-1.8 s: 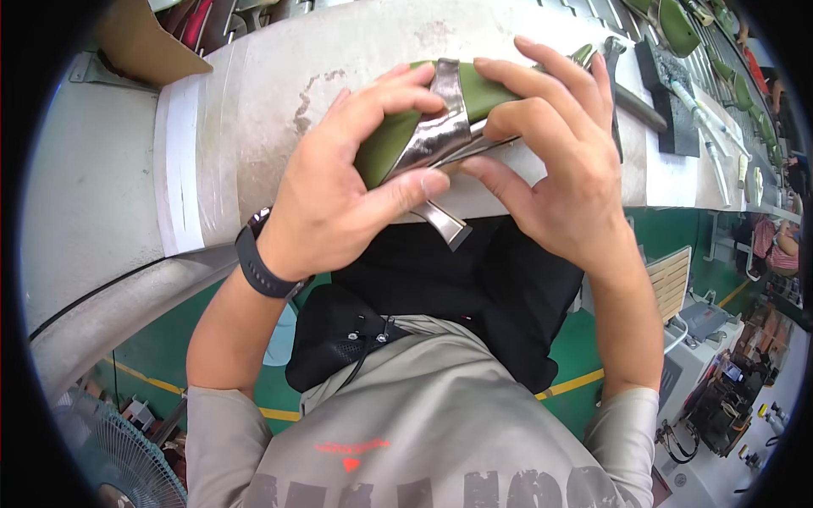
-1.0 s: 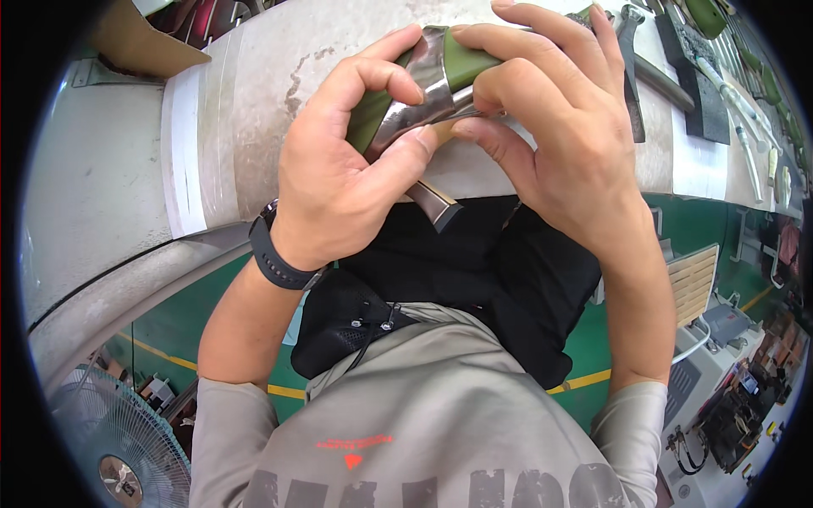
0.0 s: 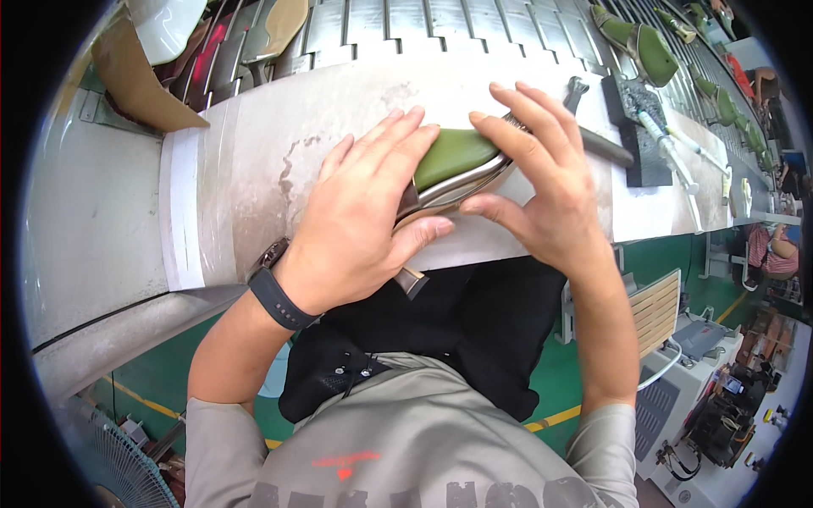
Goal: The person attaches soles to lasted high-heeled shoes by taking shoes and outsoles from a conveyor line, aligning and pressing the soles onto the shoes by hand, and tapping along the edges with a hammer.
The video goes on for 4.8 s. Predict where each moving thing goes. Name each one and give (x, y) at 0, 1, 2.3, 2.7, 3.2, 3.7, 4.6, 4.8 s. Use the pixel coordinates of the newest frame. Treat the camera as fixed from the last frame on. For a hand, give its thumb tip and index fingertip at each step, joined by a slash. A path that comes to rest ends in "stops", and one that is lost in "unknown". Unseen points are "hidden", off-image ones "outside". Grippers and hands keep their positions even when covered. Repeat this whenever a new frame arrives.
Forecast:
green-lasted high-heeled shoe with sole: (442, 171) (466, 155) (468, 161) (460, 163) (434, 172) (435, 171) (435, 165) (447, 131)
cobbler's hammer: (589, 133) (567, 218) (569, 225) (487, 295) (470, 300) (481, 296) (554, 225) (588, 204)
left hand: (427, 219)/(430, 125) (477, 186)/(504, 81) (452, 195)/(493, 83) (443, 200)/(481, 79) (424, 168)/(435, 115) (423, 154)/(433, 111) (449, 183)/(440, 98) (479, 157)/(463, 63)
right hand: (472, 199)/(480, 120) (564, 195)/(564, 159) (510, 204)/(527, 162) (434, 258)/(455, 215) (427, 280)/(440, 240) (433, 280)/(449, 242) (503, 207)/(505, 182) (565, 172)/(557, 162)

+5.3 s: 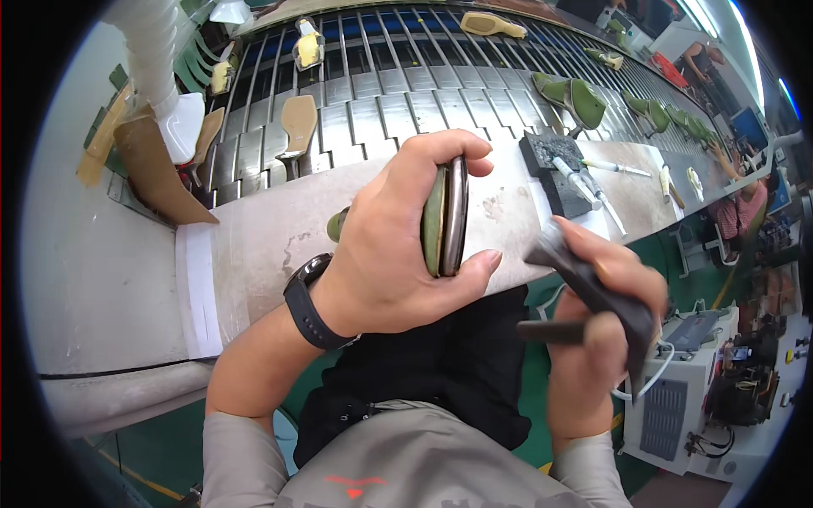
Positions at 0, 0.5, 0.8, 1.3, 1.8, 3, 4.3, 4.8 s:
green-lasted high-heeled shoe with sole: (438, 222) (420, 272) (381, 297) (377, 295) (376, 290) (380, 286) (384, 291) (378, 293)
cobbler's hammer: (597, 305) (606, 281) (513, 376) (490, 348) (485, 344) (487, 346) (459, 238) (460, 251)
left hand: (483, 255)/(481, 145) (484, 294)/(503, 213) (460, 370)/(404, 329) (427, 352)/(398, 331) (406, 343)/(402, 336) (408, 344)/(405, 336) (421, 357)/(416, 345) (419, 357)/(414, 348)
right hand: (581, 318)/(588, 257) (568, 328)/(568, 245) (478, 381)/(475, 341) (473, 350)/(466, 325) (452, 356)/(447, 325) (451, 360)/(449, 326) (421, 252)/(416, 235) (419, 260)/(418, 245)

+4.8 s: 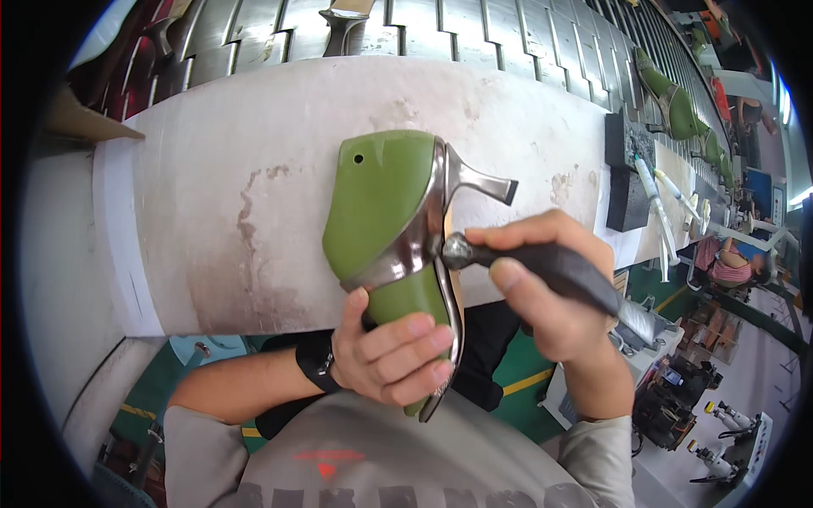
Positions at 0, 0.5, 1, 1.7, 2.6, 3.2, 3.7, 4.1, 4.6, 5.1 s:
green-lasted high-heeled shoe with sole: (396, 260) (388, 257) (384, 258) (366, 359) (585, 14) stops
cobbler's hammer: (549, 269) (548, 264) (537, 244) (573, 202) stops
green-lasted shoe upper with glued bottom: hidden hidden hidden outside outside outside outside (287, 153) (227, 219) (147, 280)
tan outsole with heel: (347, 15) (347, 15) (347, 15) (347, 15) outside (454, 6) (442, 2) (445, 86) (477, 127) (441, 119)
left hand: (436, 356)/(442, 360) (431, 345)/(437, 353) (425, 338)/(434, 345) (138, 380)/(219, 237) (416, 31)/(437, 14) outside outside (228, 237)/(170, 159) (234, 258)/(192, 220) (195, 278)/(169, 239)
right hand: (495, 267)/(493, 236) (532, 233)/(513, 227) (520, 194)/(492, 201) (547, 293)/(457, 255) (454, 68)/outside (450, 75)/(466, 54) (428, 61)/(447, 44) (396, 174)/(429, 161) (483, 159)/(451, 178) (436, 142)/(455, 203)

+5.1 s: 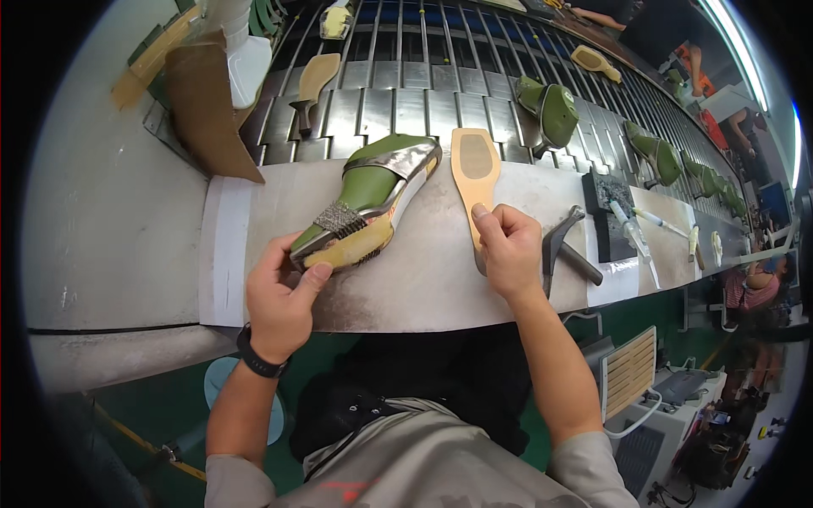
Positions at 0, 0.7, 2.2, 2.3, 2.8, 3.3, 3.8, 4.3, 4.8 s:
green-lasted shoe upper with glued bottom: (370, 203) (320, 338) (477, 438) (479, 443) (507, 425) (519, 428) (511, 402) (493, 503) outside
tan outsole with heel: (476, 187) (508, 311) (530, 500) (530, 497) outside (595, 446) (590, 415) outside outside
left hand: (325, 262)/(309, 237) (264, 165)/(300, 97) (521, 485)/(554, 300) (525, 467)/(553, 297) (560, 435)/(591, 276) (574, 257)/(599, 234) (583, 291)/(599, 198) (495, 401)/(547, 278) (384, 478)/(330, 406)
right hand: (475, 204)/(488, 240) (525, 362)/(530, 337) (475, 426)/(461, 427) (472, 424)/(462, 427) (534, 412)/(497, 393) (578, 367)/(519, 332) (581, 330)/(532, 315) (543, 402)/(509, 390) (399, 461)/(406, 456)

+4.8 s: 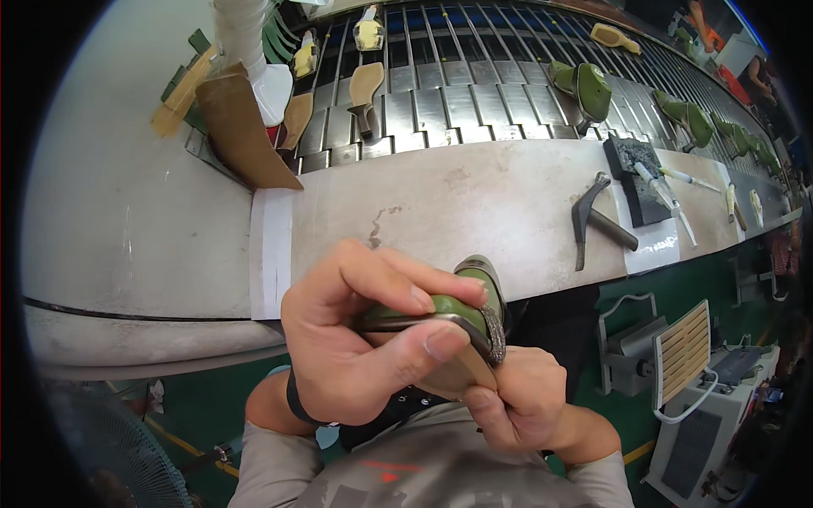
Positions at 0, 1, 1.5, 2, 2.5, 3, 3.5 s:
green-lasted shoe upper with glued bottom: (464, 311) (466, 249) (485, 241) (528, 263) (465, 268) (458, 263) (451, 252)
tan outsole with heel: (455, 368) (508, 215) (523, 216) (572, 272) (497, 269) (485, 266) (476, 260)
left hand: (445, 332)/(406, 288) (487, 94)/(507, 83) (521, 93)/(535, 92) (568, 136)/(593, 150) (441, 131)/(482, 163) (469, 148)/(506, 194) (464, 152)/(504, 198)
right hand: (461, 385)/(467, 382) (531, 250)/(507, 274) (539, 234)/(513, 257) (636, 192)/(612, 163) (518, 342)/(515, 319) (520, 252)/(499, 214) (498, 255)/(497, 225)

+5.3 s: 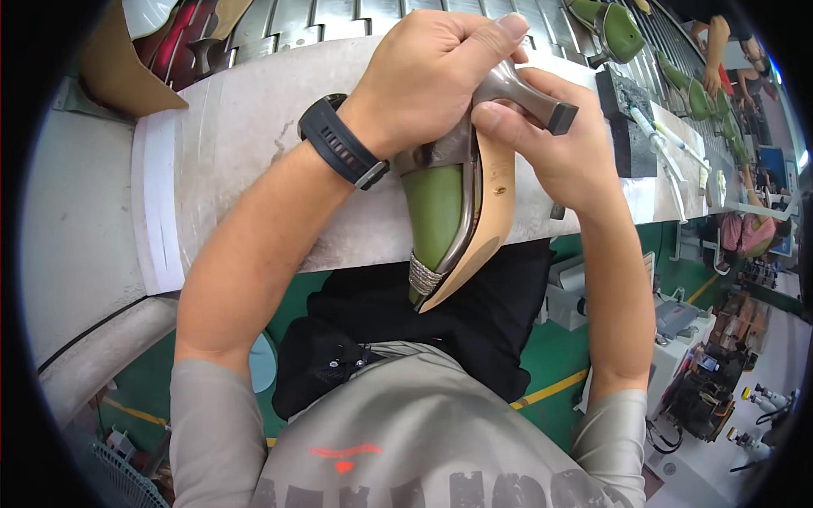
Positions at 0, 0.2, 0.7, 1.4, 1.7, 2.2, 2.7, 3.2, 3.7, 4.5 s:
green-lasted shoe upper with glued bottom: (436, 190) (441, 191) (447, 193) (449, 193) (448, 193) (454, 186) (441, 156) (447, 149) (445, 152) (429, 157)
tan outsole with heel: (493, 190) (497, 193) (500, 196) (500, 196) (499, 194) (500, 193) (436, 205) (435, 198) (433, 205) (413, 233)
left hand: (520, 39)/(515, 59) (523, 35)/(512, 62) (537, 31)/(515, 59) (531, 25)/(515, 55) (526, 25)/(517, 55) (536, 36)/(512, 62) (428, 241)/(394, 139) (435, 246)/(419, 146) (436, 251)/(418, 156) (441, 258)/(417, 176)
right hand: (472, 110)/(492, 96) (471, 114)/(492, 103) (483, 114)/(490, 106) (491, 118)/(474, 131) (487, 133)/(471, 142) (482, 137)/(478, 119) (459, 196)/(486, 121) (453, 196)/(469, 123) (457, 193)/(469, 138) (455, 203)/(478, 151)

